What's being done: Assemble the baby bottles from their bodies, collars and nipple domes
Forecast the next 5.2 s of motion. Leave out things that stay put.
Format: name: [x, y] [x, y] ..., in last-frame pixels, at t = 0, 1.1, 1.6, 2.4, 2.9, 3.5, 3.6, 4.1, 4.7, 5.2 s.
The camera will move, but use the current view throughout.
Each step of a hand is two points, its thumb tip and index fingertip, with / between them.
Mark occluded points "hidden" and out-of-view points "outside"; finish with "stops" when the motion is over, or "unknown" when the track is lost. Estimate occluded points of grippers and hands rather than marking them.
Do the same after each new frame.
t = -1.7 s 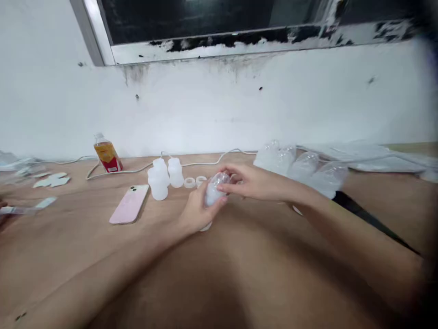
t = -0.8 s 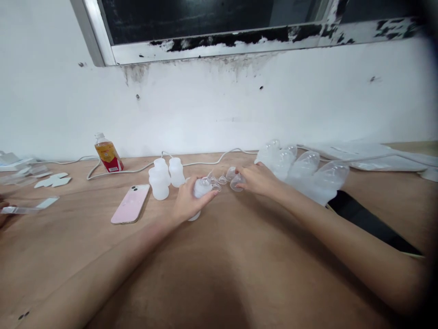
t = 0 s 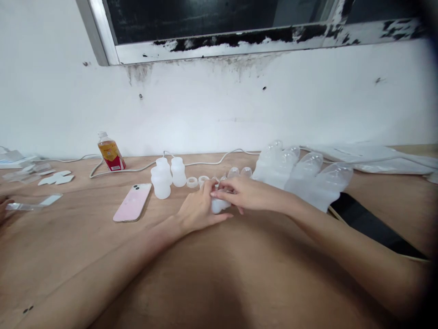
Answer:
frosted white bottle body: [216, 207] [204, 201] [195, 207] [180, 186] [177, 183] stops
translucent collar ring: [219, 196] [213, 193] [215, 190] [208, 211] [210, 212] [213, 208] [211, 207] [194, 190] [193, 189] hidden
clear silicone nipple: [219, 189] [213, 186] [221, 181] [211, 207] [213, 207] [219, 195] [225, 192] [232, 192] [228, 188] [228, 188]
left hand: [231, 214]/[219, 183] [223, 209]/[214, 179] [219, 205]/[218, 182] [185, 185]/[185, 170] [185, 184]/[191, 170] [218, 215]/[212, 202] [216, 212]/[208, 201] [192, 197]/[199, 191] [201, 196]/[209, 189] [202, 196]/[209, 190]
right hand: [214, 195]/[219, 199] [216, 185]/[221, 191] [227, 189]/[217, 188] [208, 212]/[204, 207] [204, 207]/[209, 205] [215, 201]/[218, 202] [221, 197]/[222, 196] [229, 194]/[230, 187] [231, 194]/[229, 189] [217, 182]/[216, 184]

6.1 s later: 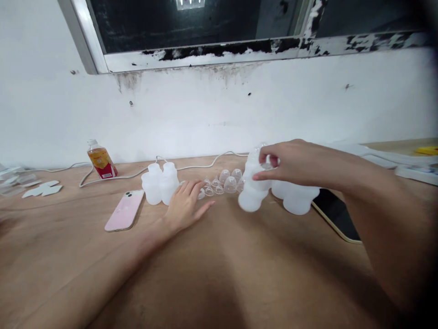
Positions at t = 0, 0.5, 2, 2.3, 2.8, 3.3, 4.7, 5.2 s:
frosted white bottle body: [254, 191] [210, 222] [192, 216] [192, 216] [193, 213] [188, 221] [170, 216] [142, 205]
clear dome cap: [270, 160] [226, 213] [257, 200] [250, 194] stops
translucent collar ring: [265, 170] [219, 217] [204, 199] [206, 199] [205, 201] [206, 215] [218, 201] [209, 217]
clear silicone nipple: [270, 161] [227, 213] [210, 194] [210, 195] hidden hidden [226, 201] [213, 212]
left hand: [211, 201]/[207, 184] [229, 226]/[222, 211] [218, 203]/[210, 192] [220, 208]/[207, 191] [216, 217]/[203, 196] [209, 240]/[218, 209] [185, 191]/[188, 202] [149, 195]/[139, 190]
right hand: [252, 174]/[261, 164] [232, 223]/[224, 210] [252, 205]/[256, 196] [240, 185]/[244, 173] [202, 190]/[205, 204] [205, 236]/[198, 223] [229, 209]/[222, 202] [213, 218]/[208, 215]

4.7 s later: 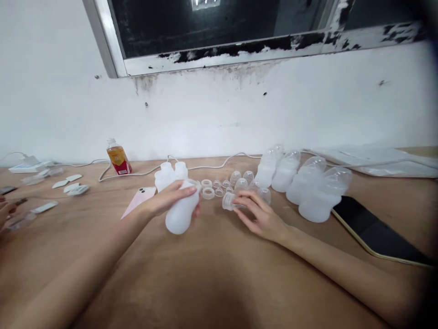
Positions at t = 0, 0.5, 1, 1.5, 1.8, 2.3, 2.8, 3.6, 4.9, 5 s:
frosted white bottle body: [181, 212] [154, 200] [158, 197] stops
translucent collar ring: [228, 201] [219, 217] [217, 218] [212, 208] [209, 203] stops
clear silicone nipple: [237, 202] [222, 212] [225, 204] [227, 197] [227, 199] [223, 199] [222, 200] stops
frosted white bottle body: [264, 175] [264, 175] [264, 175] [264, 175] [264, 175] [264, 175] [264, 175] [262, 175] [191, 211] [188, 216]
clear dome cap: hidden hidden [269, 156] [269, 156] [269, 156] [269, 156] [269, 156] hidden [249, 199] [248, 197]
left hand: [196, 189]/[199, 201] [161, 191]/[151, 186] [167, 202]/[147, 182] [218, 213]/[214, 204] [212, 210]/[212, 197] [210, 208]/[212, 196] [209, 209]/[213, 194] [209, 208]/[213, 193] [209, 213]/[203, 195] [208, 220]/[200, 202]
right hand: [239, 210]/[232, 202] [222, 218]/[217, 214] [219, 214]/[219, 216] [226, 197]/[225, 200] [225, 203]/[222, 192] [222, 202]/[219, 193] [221, 202]/[215, 185] [260, 156]/[265, 148] [248, 197]/[249, 191] [248, 195]/[248, 188]

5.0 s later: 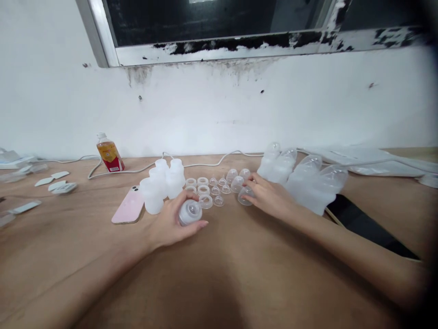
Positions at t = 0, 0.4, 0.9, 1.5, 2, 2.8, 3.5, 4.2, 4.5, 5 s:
frosted white bottle body: [185, 217] [207, 216] [203, 218] [204, 213] [211, 213] [168, 198] [174, 197] stops
translucent collar ring: [192, 212] [213, 212] [209, 215] [212, 210] [222, 209] [213, 229] [215, 228] [194, 203] stops
clear silicone nipple: [194, 209] [217, 208] [217, 206] [217, 204] [231, 206] [214, 225] [217, 223] [231, 198] stops
left hand: [206, 221]/[198, 202] [223, 224]/[214, 200] [221, 238]/[217, 197] [224, 234]/[215, 195] [230, 231]/[219, 198] [175, 195]/[167, 180] [223, 235]/[221, 208] [187, 211]/[202, 199] [188, 190]/[194, 173] [135, 180]/[146, 173]
right hand: [245, 194]/[245, 187] [207, 214]/[208, 206] [229, 240]/[222, 235] [221, 206]/[221, 211] [224, 213]/[215, 201] [210, 227]/[206, 211] [213, 217]/[216, 226] [231, 200]/[229, 186] [237, 194]/[234, 181] [302, 164]/[317, 145]

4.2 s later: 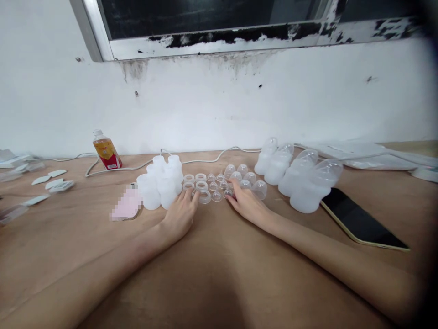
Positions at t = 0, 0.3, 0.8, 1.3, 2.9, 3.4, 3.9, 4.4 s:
frosted white bottle body: [309, 193] [309, 193] [309, 193] [320, 203] hidden [198, 228] [207, 225] [199, 222]
clear dome cap: [329, 170] [329, 170] [333, 171] [337, 172] [271, 202] [263, 197] stops
translucent collar ring: hidden hidden hidden hidden hidden [217, 222] [227, 220] [218, 217]
left hand: [185, 207]/[199, 195] [184, 185]/[191, 168] [132, 177]/[144, 169] unknown
right hand: [229, 194]/[227, 181] [234, 189]/[231, 176] [298, 158]/[313, 138] [308, 169]/[327, 157] [261, 203]/[265, 188] [252, 191]/[249, 181] [229, 225]/[220, 219] [240, 207]/[235, 212]

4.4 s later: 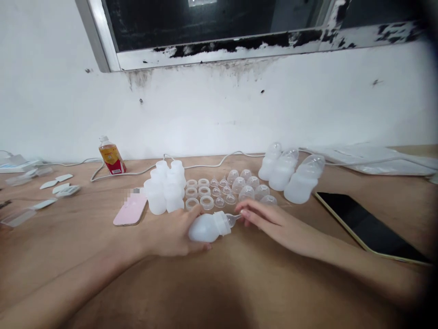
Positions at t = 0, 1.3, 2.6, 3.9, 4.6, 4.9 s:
frosted white bottle body: [202, 229] [151, 209] stops
translucent collar ring: [222, 224] [220, 213] [208, 213] stops
clear silicone nipple: [232, 219] [220, 206] [228, 208] hidden hidden hidden
frosted white bottle body: [300, 186] [300, 186] [300, 186] [198, 247] [215, 223] [211, 229]
clear dome cap: [314, 164] [314, 164] [314, 164] [266, 199] hidden hidden
translucent collar ring: [309, 173] [309, 173] [309, 173] [216, 222] [236, 223] [235, 228]
clear silicone nipple: hidden hidden hidden [226, 214] [240, 223] [247, 226]
left hand: [208, 247]/[202, 222] [155, 214]/[137, 194] [208, 219]/[208, 213] [208, 247]/[210, 229] [220, 234]/[222, 210] [216, 243]/[212, 219]
right hand: [244, 215]/[239, 219] [229, 218]/[230, 211] [223, 212]/[222, 204] [267, 203]/[264, 184] [232, 223]/[232, 227] [253, 239]/[243, 225]

